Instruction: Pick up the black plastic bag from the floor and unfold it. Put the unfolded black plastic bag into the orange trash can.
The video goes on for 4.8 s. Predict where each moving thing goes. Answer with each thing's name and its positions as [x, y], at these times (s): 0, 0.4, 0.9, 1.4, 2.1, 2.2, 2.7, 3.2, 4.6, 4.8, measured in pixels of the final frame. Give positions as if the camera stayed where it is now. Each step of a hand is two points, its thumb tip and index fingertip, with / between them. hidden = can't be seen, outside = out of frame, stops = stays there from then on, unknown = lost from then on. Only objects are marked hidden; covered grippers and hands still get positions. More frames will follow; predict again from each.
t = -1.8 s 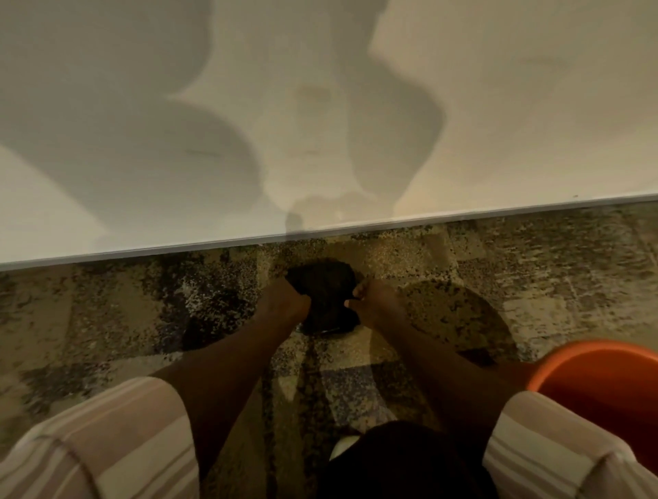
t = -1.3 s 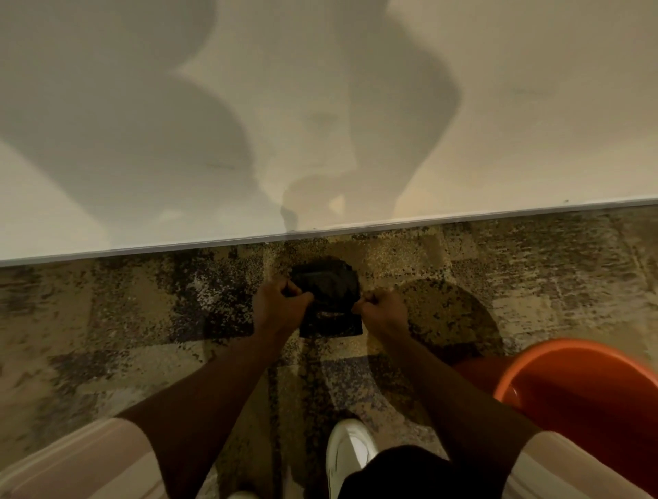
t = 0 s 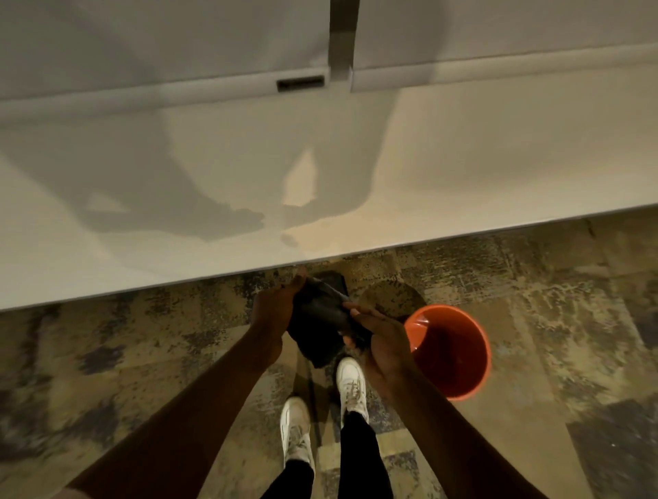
black plastic bag: [322, 322] [376, 358] [367, 468] outside outside outside outside outside [617, 389] [402, 352]
left hand: [305, 272]/[307, 291] [320, 344]/[314, 316] [367, 341]/[335, 330] [343, 363]/[334, 382] [320, 358]/[300, 437] [333, 368]/[308, 447] [340, 405]/[342, 454] [267, 411]/[265, 453] [194, 225]/[241, 214] [294, 327]/[287, 338]
right hand: [350, 314]/[342, 308] [489, 324]/[437, 297] [342, 486]/[384, 399] [516, 401]/[500, 404] [485, 479]/outside outside/[411, 492] [426, 485]/[410, 459] [507, 473]/[521, 467] outside [504, 403]/[483, 388]

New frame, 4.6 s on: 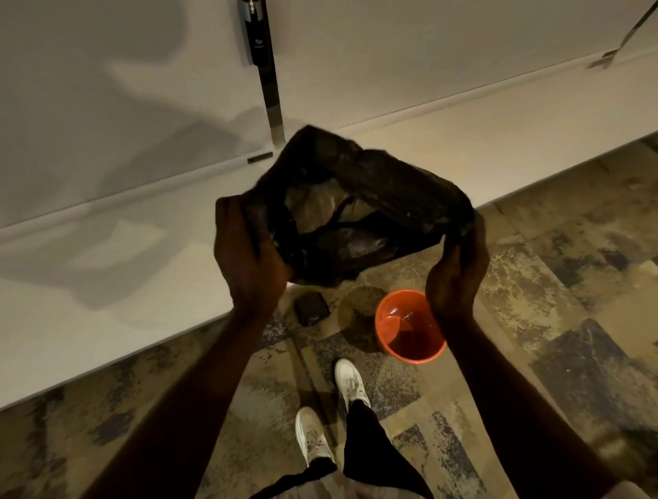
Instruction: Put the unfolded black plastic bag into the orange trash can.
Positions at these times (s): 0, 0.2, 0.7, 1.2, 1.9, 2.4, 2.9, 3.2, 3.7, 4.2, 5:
black plastic bag: [350, 209] [342, 273] [349, 325] [363, 339] [434, 342] [463, 323] [442, 314] [421, 322] [411, 333] [405, 343] [411, 331]
left hand: [248, 207]/[259, 205] [286, 285]/[284, 299] [267, 296]/[278, 312] [283, 298]/[293, 312] [377, 293]/[381, 306] [400, 284]/[396, 295] [387, 282]/[384, 291] [372, 287]/[370, 297] [364, 305]/[359, 310] [365, 319]/[361, 323] [377, 297]/[377, 301]
right hand: [454, 224]/[448, 204] [409, 295]/[402, 296] [437, 287]/[417, 297] [451, 313]/[441, 334] [512, 326]/[497, 352] [538, 311]/[522, 336] [504, 309]/[488, 324] [457, 323]/[455, 329] [456, 343]/[454, 349] [442, 367]/[440, 374] [455, 331]/[453, 327]

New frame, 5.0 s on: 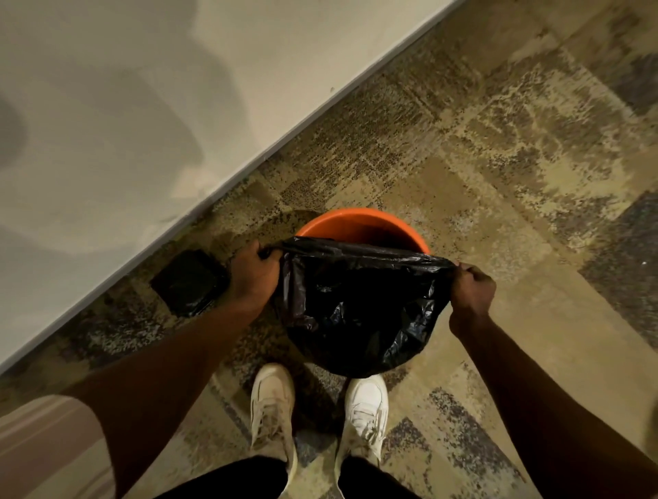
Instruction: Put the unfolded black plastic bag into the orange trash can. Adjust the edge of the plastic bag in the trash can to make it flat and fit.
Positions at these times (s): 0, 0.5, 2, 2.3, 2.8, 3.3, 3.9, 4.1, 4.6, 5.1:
black plastic bag: [360, 306] [361, 293] [358, 285] [362, 290] [363, 287] [361, 288] stops
left hand: [275, 249]/[272, 260] [303, 219]/[300, 223] [340, 318]/[303, 287] [319, 327]/[290, 286] [341, 349]/[322, 322] [324, 295]/[310, 284] [296, 276]/[287, 282] [309, 284]/[310, 286] [306, 238]/[280, 243] [345, 215]/[327, 224]
right hand: [454, 277]/[450, 270] [433, 245]/[434, 244] [354, 324]/[369, 276] [377, 336]/[381, 283] [352, 347]/[351, 322] [406, 284]/[416, 287] [419, 312]/[408, 305] [418, 311]/[405, 300] [446, 265]/[444, 279] [414, 245]/[412, 258]

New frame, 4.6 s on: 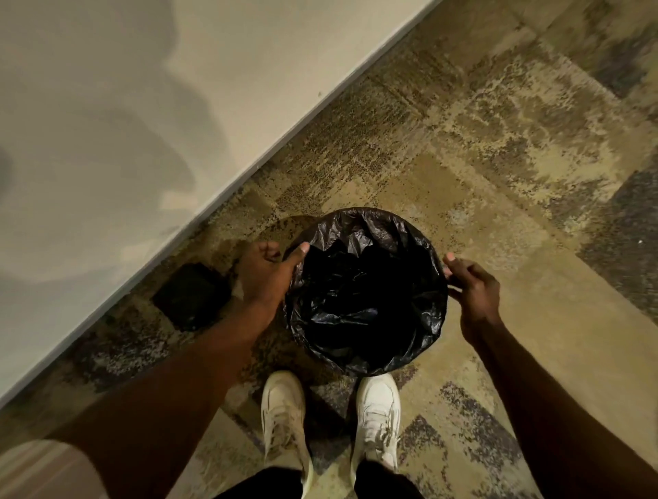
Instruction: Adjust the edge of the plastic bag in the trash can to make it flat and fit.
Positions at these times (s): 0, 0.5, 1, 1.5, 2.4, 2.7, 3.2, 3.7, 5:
left hand: [305, 241]/[280, 248] [342, 216]/[325, 225] [331, 209]/[309, 227] [294, 280]/[288, 298] [297, 310]/[279, 313] [304, 318]/[303, 314] [284, 294]/[275, 302] [291, 278]/[299, 281] [327, 355]/[327, 347]
right hand: [446, 257]/[446, 271] [413, 240]/[411, 253] [425, 208]/[422, 226] [373, 213]/[384, 221] [437, 271]/[446, 278] [446, 271]/[427, 293] [464, 302]/[438, 324] [421, 326]/[407, 315] [384, 364]/[383, 353]

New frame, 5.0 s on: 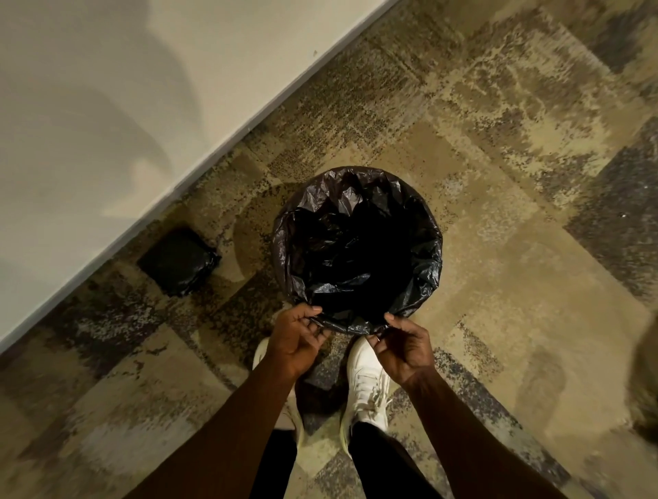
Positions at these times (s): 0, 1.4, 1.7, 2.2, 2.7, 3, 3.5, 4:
black plastic bag: [358, 251] [351, 248] [328, 231] [257, 168] [229, 145] stops
orange trash can: [358, 251] [351, 248] [328, 231] [258, 170] [230, 147] stops
left hand: [321, 314]/[321, 305] [275, 258]/[265, 259] [249, 242]/[242, 248] [185, 195]/[170, 195] [164, 173]/[149, 176] stops
right hand: [378, 322]/[378, 311] [427, 237]/[431, 232] [409, 214]/[414, 209] [335, 137]/[341, 135] [297, 108]/[305, 109] [294, 112]/[301, 113] stops

